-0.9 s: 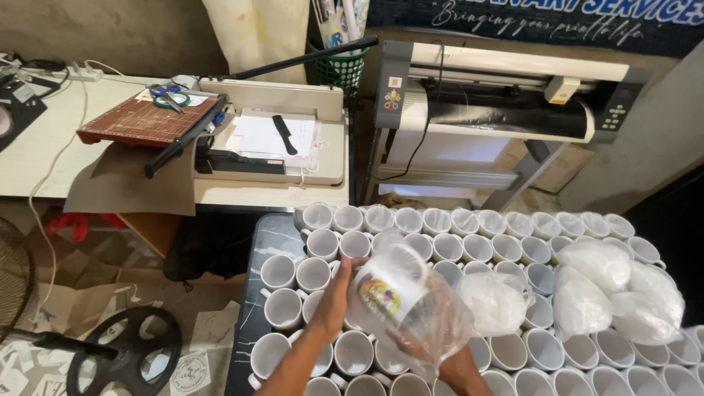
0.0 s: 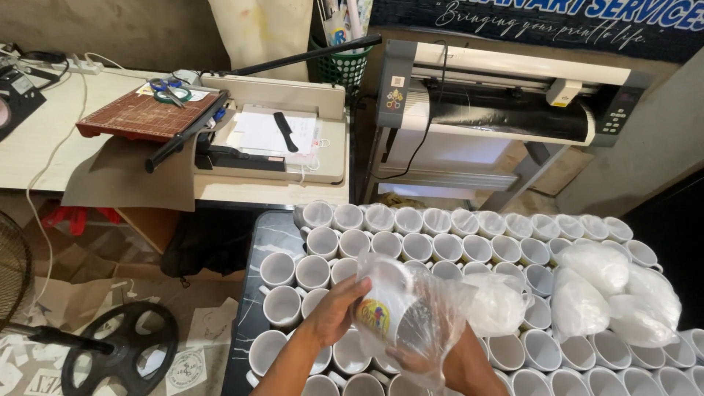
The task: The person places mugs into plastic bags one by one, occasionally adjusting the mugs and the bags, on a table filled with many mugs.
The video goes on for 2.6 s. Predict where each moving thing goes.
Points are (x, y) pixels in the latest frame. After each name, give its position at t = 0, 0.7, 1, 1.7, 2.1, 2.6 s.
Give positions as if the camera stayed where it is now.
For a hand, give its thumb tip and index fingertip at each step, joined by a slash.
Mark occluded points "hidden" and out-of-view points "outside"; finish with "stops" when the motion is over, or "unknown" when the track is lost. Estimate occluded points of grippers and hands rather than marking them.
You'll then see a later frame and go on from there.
white mug with colorful logo: (385, 303) (364, 310) (351, 307) (366, 326) (362, 317) (360, 304)
clear plastic bag: (411, 318) (375, 306) (354, 299) (368, 315) (366, 305) (374, 292)
left hand: (366, 279)/(384, 278) (339, 286)/(369, 285) (330, 292)/(358, 284) (345, 297)/(371, 297) (330, 291)/(360, 288) (328, 284)/(363, 281)
right hand: (392, 354)/(408, 284) (380, 283)/(384, 265) (440, 242)/(436, 230) (390, 267)/(389, 270) (384, 313)/(383, 283) (403, 303)/(396, 297)

